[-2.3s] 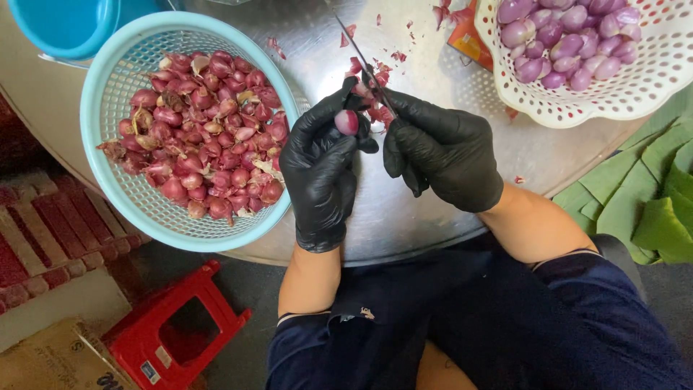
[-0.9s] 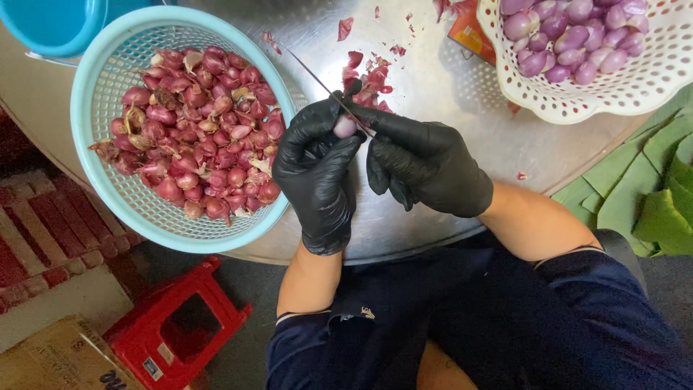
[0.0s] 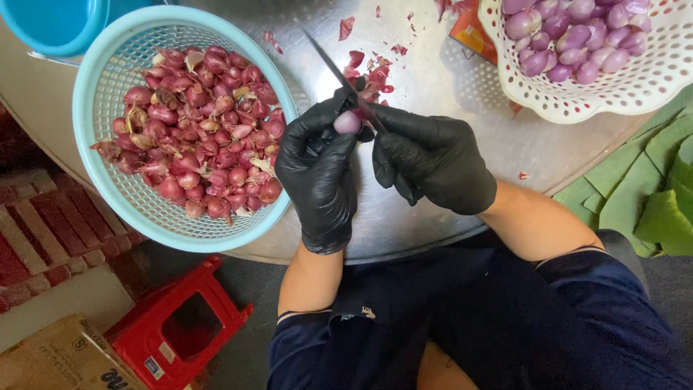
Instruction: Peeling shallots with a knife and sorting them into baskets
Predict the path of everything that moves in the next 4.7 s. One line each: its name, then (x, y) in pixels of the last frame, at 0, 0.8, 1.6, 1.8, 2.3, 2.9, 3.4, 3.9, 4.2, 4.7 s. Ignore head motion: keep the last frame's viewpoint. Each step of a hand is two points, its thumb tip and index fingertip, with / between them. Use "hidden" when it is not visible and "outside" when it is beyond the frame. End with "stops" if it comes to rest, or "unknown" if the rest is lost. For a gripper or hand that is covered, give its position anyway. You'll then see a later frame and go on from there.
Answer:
kitchen knife: (349, 89) (361, 85) (385, 36) (378, 37) (393, 86) (395, 99) (405, 96) (436, 58) (414, 58) (411, 51)
pale purple shallot: (348, 122) (339, 114) (366, 98) (500, 36) hidden hidden hidden hidden hidden hidden
left hand: (351, 131)/(334, 114) (337, 121)/(334, 91) (373, 101)/(362, 60) (487, 66)/(508, 12) (359, 105)/(342, 69) (359, 84)/(350, 57) (375, 99)/(369, 79) (356, 108)/(365, 97) (227, 108)/(236, 105) (234, 95)/(234, 83)
right hand: (384, 140)/(364, 103) (393, 142)/(366, 105) (395, 67)/(376, 76) (393, 71)/(399, 109) (406, 78)/(405, 133) (403, 104)/(372, 106) (426, 85)/(447, 150) (447, 40)/(429, 76) (419, 66)/(380, 54) (412, 81)/(374, 61)

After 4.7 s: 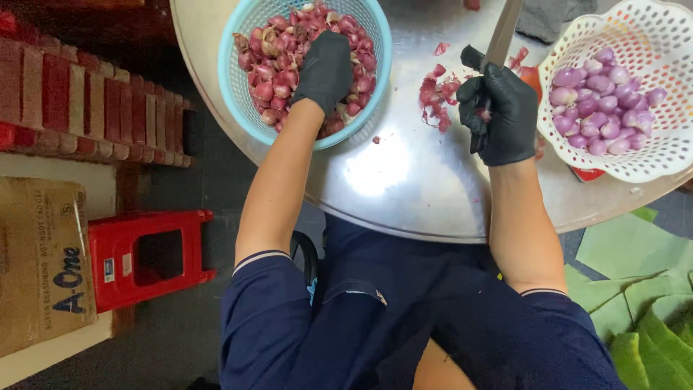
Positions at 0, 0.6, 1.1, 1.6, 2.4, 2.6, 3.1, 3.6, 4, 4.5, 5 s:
kitchen knife: (497, 52) (496, 55) (492, 54) (494, 53) (507, 59) (517, 55) (440, 79) (432, 79) (428, 85) (437, 78) (439, 71)
red-skinned shallot: hidden hidden hidden hidden (408, 38) (446, 47) (451, 68) (454, 67) (451, 71) (454, 77) (458, 84)
left hand: (338, 59)/(342, 51) (313, 26)/(328, 12) (314, 39)/(326, 24) (315, 35)/(316, 42) (411, 41)/(417, 23) (448, 51)/(450, 25) (462, 73)/(445, 49) (456, 70)/(453, 51) (452, 72)/(450, 56) (452, 85)/(448, 68) (449, 85)/(448, 70)
right hand: (491, 67)/(467, 54) (492, 64)/(467, 52) (487, 64)/(463, 52) (489, 64)/(464, 57) (506, 70)/(484, 45) (518, 83)/(489, 53) (453, 106)/(462, 67) (448, 103)/(454, 73) (443, 113)/(454, 82) (442, 92)/(443, 97) (450, 101)/(464, 85)

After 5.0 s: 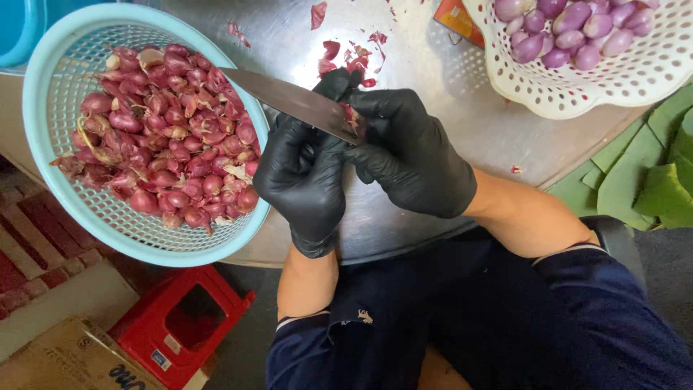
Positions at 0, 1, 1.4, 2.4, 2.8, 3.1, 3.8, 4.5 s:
kitchen knife: (316, 112) (361, 78) (359, 53) (334, 87) (335, 73) (340, 75) (358, 60) (315, 114)
red-skinned shallot: (352, 117) (330, 107) (313, 108) (342, 113) (338, 108) (334, 102) (295, 105) (313, 108)
left hand: (341, 123)/(328, 107) (325, 124)/(315, 84) (313, 120)/(300, 79) (347, 120)/(333, 104) (347, 122)/(322, 93) (330, 113)/(317, 82) (293, 116)/(286, 68) (317, 118)/(298, 85)
right hand: (354, 147)/(361, 111) (375, 118)/(372, 92) (392, 107)/(372, 66) (358, 127)/(357, 102) (370, 124)/(355, 99) (374, 132)/(357, 106) (379, 105)/(358, 53) (361, 151)/(331, 92)

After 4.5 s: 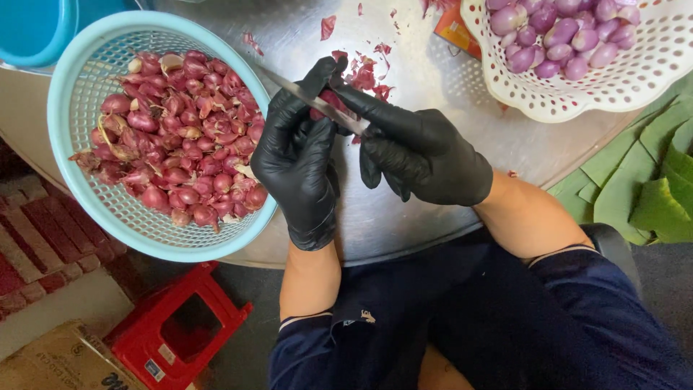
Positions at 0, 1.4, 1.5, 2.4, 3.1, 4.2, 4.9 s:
kitchen knife: (328, 110) (334, 84) (332, 112) (324, 114) (335, 87) (347, 74) (329, 88)
right hand: (370, 145)/(344, 92) (375, 128)/(351, 81) (372, 145)/(347, 87) (366, 153)/(345, 102) (372, 136)/(351, 93) (379, 122)/(357, 77) (374, 138)/(352, 80)

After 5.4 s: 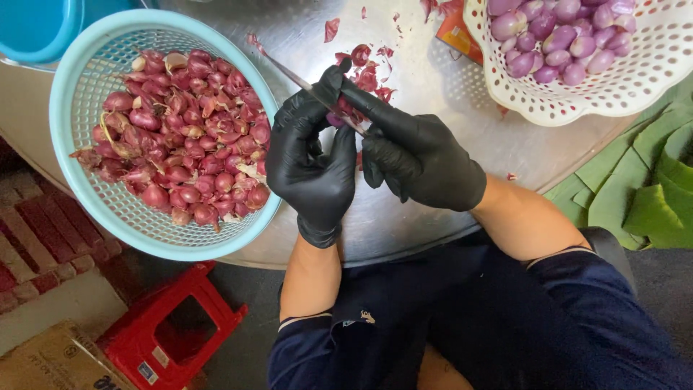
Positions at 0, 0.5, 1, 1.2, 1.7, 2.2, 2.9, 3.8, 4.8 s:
kitchen knife: (329, 105) (360, 84) (329, 108) (331, 104) (347, 85) (333, 101) (336, 100) (338, 110) (346, 93)
small purple shallot clove: hidden (354, 96) (433, 188) stops
left hand: (340, 115)/(332, 102) (328, 121)/(315, 102) (339, 115)/(328, 101) (342, 115)/(333, 105) (342, 108)/(330, 94) (345, 116)/(318, 90) (334, 118)/(330, 85) (344, 117)/(322, 99) (341, 118)/(327, 91)
right hand: (369, 143)/(351, 92) (382, 119)/(362, 73) (364, 143)/(352, 96) (362, 140)/(352, 93) (371, 120)/(346, 95) (365, 141)/(352, 99) (372, 141)/(350, 106) (383, 150)/(354, 88) (382, 134)/(358, 95)

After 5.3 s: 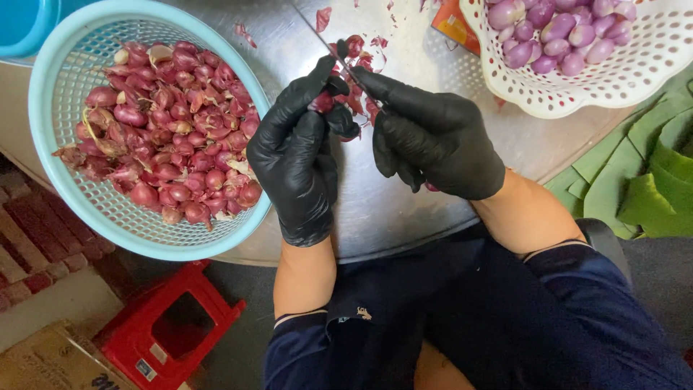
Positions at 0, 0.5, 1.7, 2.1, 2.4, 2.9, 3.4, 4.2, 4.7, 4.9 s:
kitchen knife: (349, 71) (324, 108) (320, 108) (325, 91) (340, 68) (375, 55) (325, 88) (337, 78) (343, 76) (355, 69)
left hand: (318, 113)/(316, 84) (336, 116)/(321, 105) (324, 105)/(308, 77) (329, 108)/(317, 77) (327, 109)/(316, 82) (318, 113)/(308, 83) (326, 108)/(302, 75) (319, 107)/(304, 70) (328, 108)/(315, 77) (317, 108)/(315, 70)
right hand: (384, 124)/(362, 71) (368, 147)/(342, 90) (362, 142)/(341, 80) (365, 134)/(343, 93) (373, 116)/(353, 72) (391, 99)/(372, 43) (366, 134)/(340, 81) (373, 126)/(345, 85) (378, 125)/(344, 83) (384, 115)/(349, 76)

